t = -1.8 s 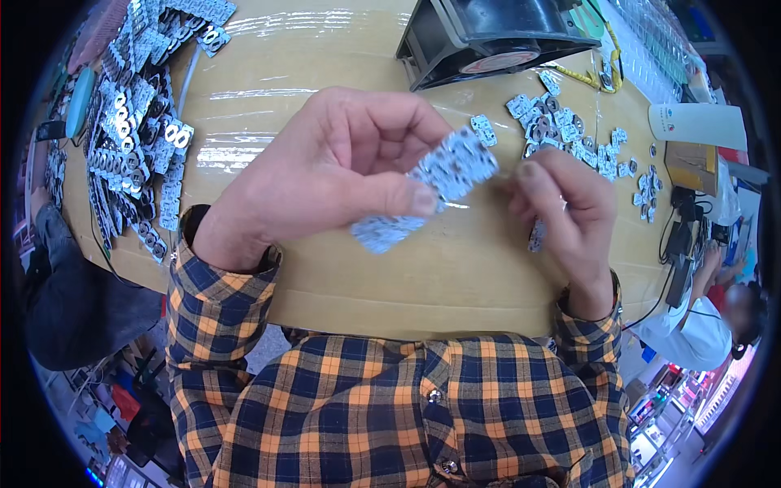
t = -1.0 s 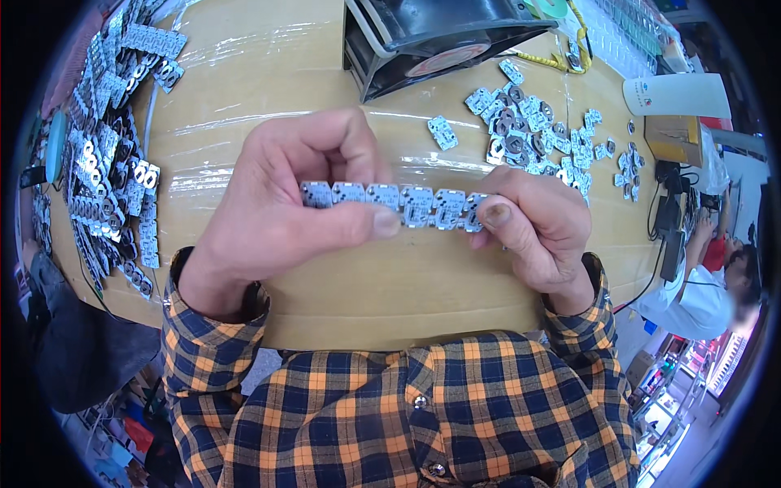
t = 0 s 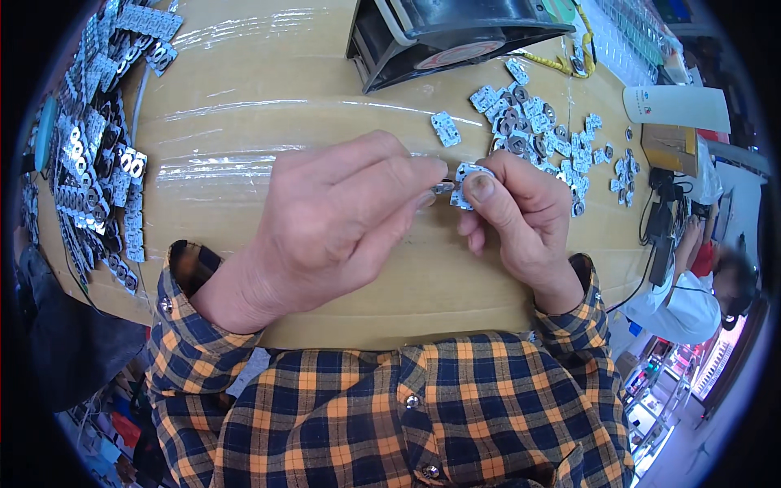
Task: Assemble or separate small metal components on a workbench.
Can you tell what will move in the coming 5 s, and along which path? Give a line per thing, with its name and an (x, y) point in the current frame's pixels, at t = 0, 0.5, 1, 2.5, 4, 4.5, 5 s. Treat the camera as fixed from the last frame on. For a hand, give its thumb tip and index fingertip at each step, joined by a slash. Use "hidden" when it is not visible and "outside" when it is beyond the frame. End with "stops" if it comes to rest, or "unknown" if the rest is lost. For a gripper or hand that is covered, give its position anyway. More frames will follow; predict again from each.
strip of small circuit boards: (439, 188) (437, 178) (442, 196) (441, 189) (404, 180) (417, 202) (411, 200)
small circuit board piece: (467, 187) (465, 181) (464, 188) (463, 195) (479, 185) (484, 190) hidden
left hand: (403, 189)/(436, 171) (404, 183)/(429, 163) (409, 194)/(432, 182) (412, 190)/(444, 172) (428, 180)/(437, 147) (444, 205)/(459, 182) (443, 201)/(452, 181)
right hand: (476, 178)/(463, 203) (474, 173)/(464, 202) (477, 171)/(471, 202) (476, 180)/(469, 215) (492, 174)/(507, 196) (487, 166)/(495, 184) (483, 194)/(473, 221)

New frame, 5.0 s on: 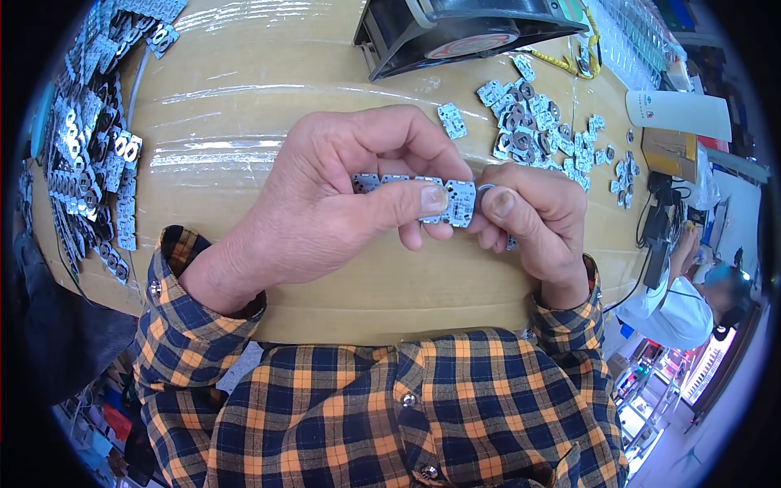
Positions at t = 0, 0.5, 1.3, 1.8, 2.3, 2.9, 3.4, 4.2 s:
strip of small circuit boards: (415, 193) (411, 204) (429, 170) (449, 172) (420, 162) (437, 181) (436, 179) (452, 194)
small circuit board piece: hidden hidden (490, 173) (479, 177) (471, 179) (476, 266) stops
left hand: (449, 194)/(457, 174) (444, 210)/(451, 192) (436, 181)/(448, 150) (427, 176)/(448, 153) (419, 172)/(440, 147) (444, 194)/(453, 174) (441, 187)/(454, 170) (451, 199)/(462, 185)
right hand: (487, 189)/(476, 216) (468, 209)/(468, 229) (508, 159)/(498, 199) (492, 166)/(483, 205) (485, 171)/(483, 197) (496, 185)/(481, 207) (502, 184)/(484, 210) (511, 179)/(489, 230)

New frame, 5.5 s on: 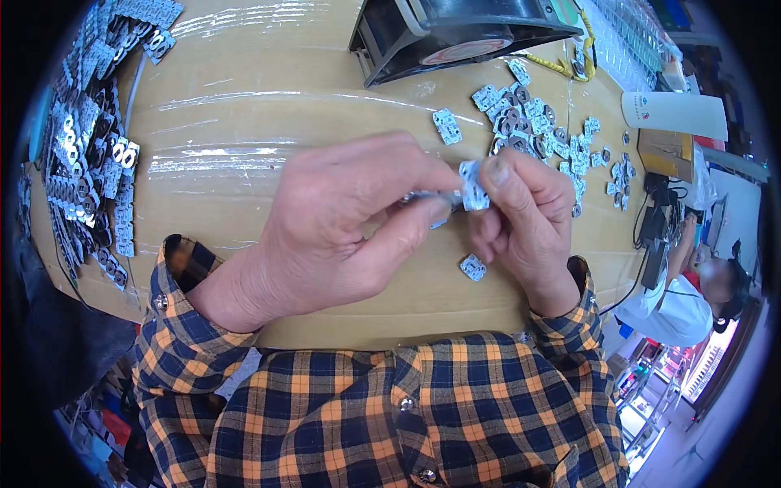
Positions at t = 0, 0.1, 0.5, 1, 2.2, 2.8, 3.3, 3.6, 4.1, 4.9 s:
strip of small circuit boards: (430, 198) (438, 206) (449, 199) (445, 182) (465, 204) (466, 216) (463, 200) (466, 201) (479, 210) hidden
small circuit board piece: hidden hidden hidden (478, 209) (479, 201) (487, 190) hidden hidden hidden hidden
left hand: (424, 205)/(455, 179) (431, 210)/(460, 184) (441, 200)/(459, 179) (439, 191)/(450, 174) (448, 202)/(470, 183) (457, 226)/(466, 200) (455, 197)/(466, 183) (454, 196)/(460, 188) (463, 203)/(468, 201) (314, 144)/(303, 102)
right hand: (490, 168)/(483, 213) (500, 159)/(490, 200) (481, 193)/(476, 209) (500, 187)/(483, 237) (497, 172)/(482, 215) (509, 163)/(493, 203) (482, 195)/(476, 209) (498, 185)/(480, 216) (503, 182)/(472, 226) (457, 287)/(461, 303)

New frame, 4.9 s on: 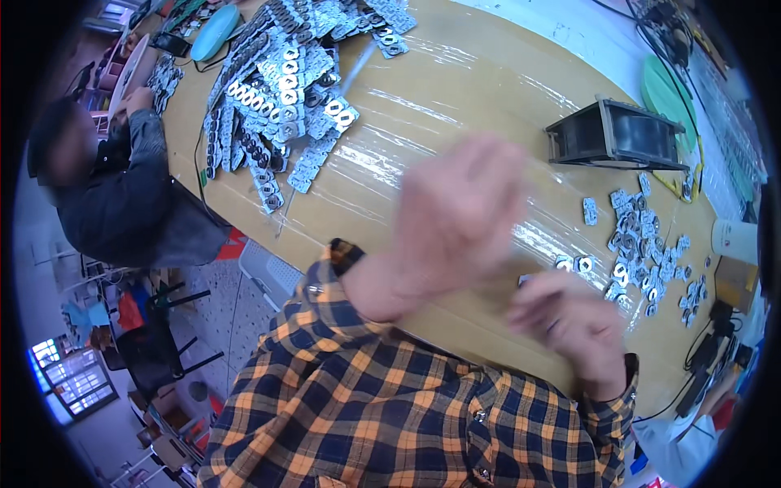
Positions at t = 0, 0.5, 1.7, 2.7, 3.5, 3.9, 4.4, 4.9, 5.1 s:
strip of small circuit boards: hidden hidden (428, 227) (451, 313) (521, 235) (557, 244) (555, 250) (559, 299) (550, 308)
pile of circuit board strips: (287, 91) (296, 77) (363, 119) (381, 120) stops
left hand: (503, 185)/(512, 155) (296, 74)/(273, 54) (440, 179)/(438, 101) (424, 318)/(463, 303) (494, 220)/(484, 174) (533, 236)/(522, 196) (542, 263)/(532, 218) (531, 291)/(564, 271) (553, 302)/(554, 292)
right hand: (560, 321)/(552, 341) (607, 251)/(576, 256) (592, 255)/(566, 266) (597, 245)/(570, 253) (589, 288)/(564, 310) (617, 283)/(590, 290) (631, 289)/(599, 286) (601, 292)/(583, 312) (584, 297)/(575, 316)

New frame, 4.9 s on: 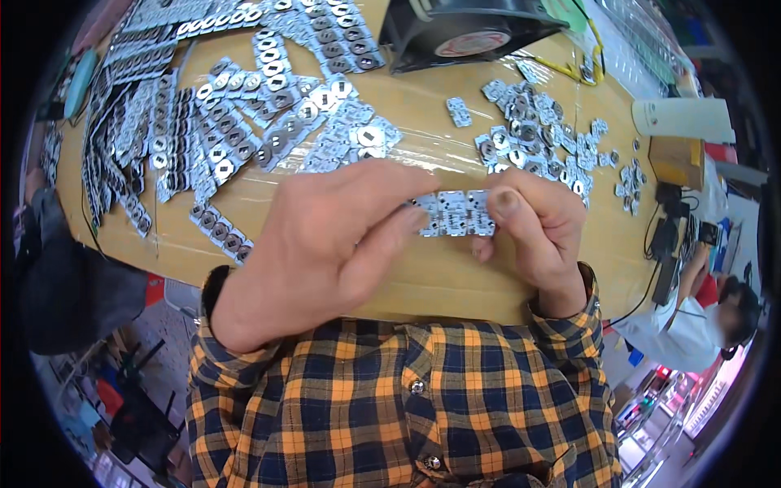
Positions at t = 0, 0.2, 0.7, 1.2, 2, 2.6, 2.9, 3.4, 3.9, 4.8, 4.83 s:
strip of small circuit boards: (439, 213) (434, 227) (419, 190) (452, 176) (458, 183) (407, 169) (418, 184) (421, 196) (422, 192) stops
small circuit board piece: hidden hidden hidden hidden hidden hidden hidden (481, 208) (472, 187) hidden hidden
left hand: (398, 214)/(429, 177) (433, 219)/(433, 207) (442, 191)/(451, 176) (423, 183)/(447, 157) (430, 188)/(448, 167) (428, 175)/(433, 153) (433, 188)/(442, 169) (451, 199)/(444, 173) (431, 184)/(448, 161) (443, 190)/(456, 162) (444, 192)/(457, 164)
right hand: (496, 190)/(483, 221) (473, 202)/(475, 228) (498, 159)/(479, 197) (489, 163)/(473, 188) (499, 150)/(493, 175) (531, 143)/(543, 166) (499, 183)/(497, 195) (490, 187)/(485, 228) (485, 176)/(476, 207) (488, 188)/(489, 203) (484, 193)/(482, 207)

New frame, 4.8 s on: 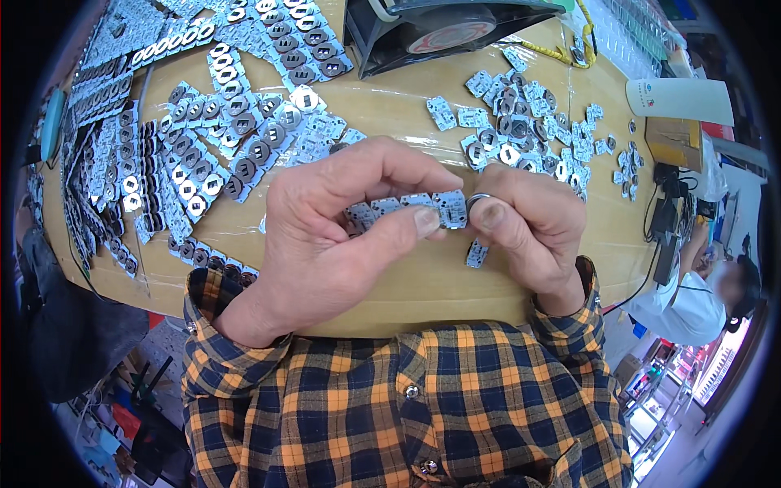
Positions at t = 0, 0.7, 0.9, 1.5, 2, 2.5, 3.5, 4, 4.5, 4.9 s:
strip of small circuit boards: (405, 210) (411, 197) (442, 191) (447, 216) (429, 208) (443, 201) (444, 202) (434, 197) (440, 200) (427, 182)
small circuit board piece: hidden hidden hidden hidden hidden hidden hidden (478, 193) (464, 198) (462, 191)
left hand: (430, 214)/(442, 179) (419, 198)/(425, 168) (417, 198)/(436, 170) (424, 216)/(446, 188) (431, 215)/(445, 184) (430, 212)/(441, 175) (434, 213)/(449, 177) (430, 206)/(437, 175) (426, 207)/(434, 185) (420, 196)/(422, 173)
right hand: (473, 210)/(473, 221) (494, 168)/(477, 209) (490, 174)/(473, 212) (490, 165)/(486, 203) (465, 204)/(471, 219) (489, 172)/(482, 216) (477, 198)/(477, 212) (495, 167)/(493, 216) (481, 181)/(481, 225) (474, 171)/(466, 216)

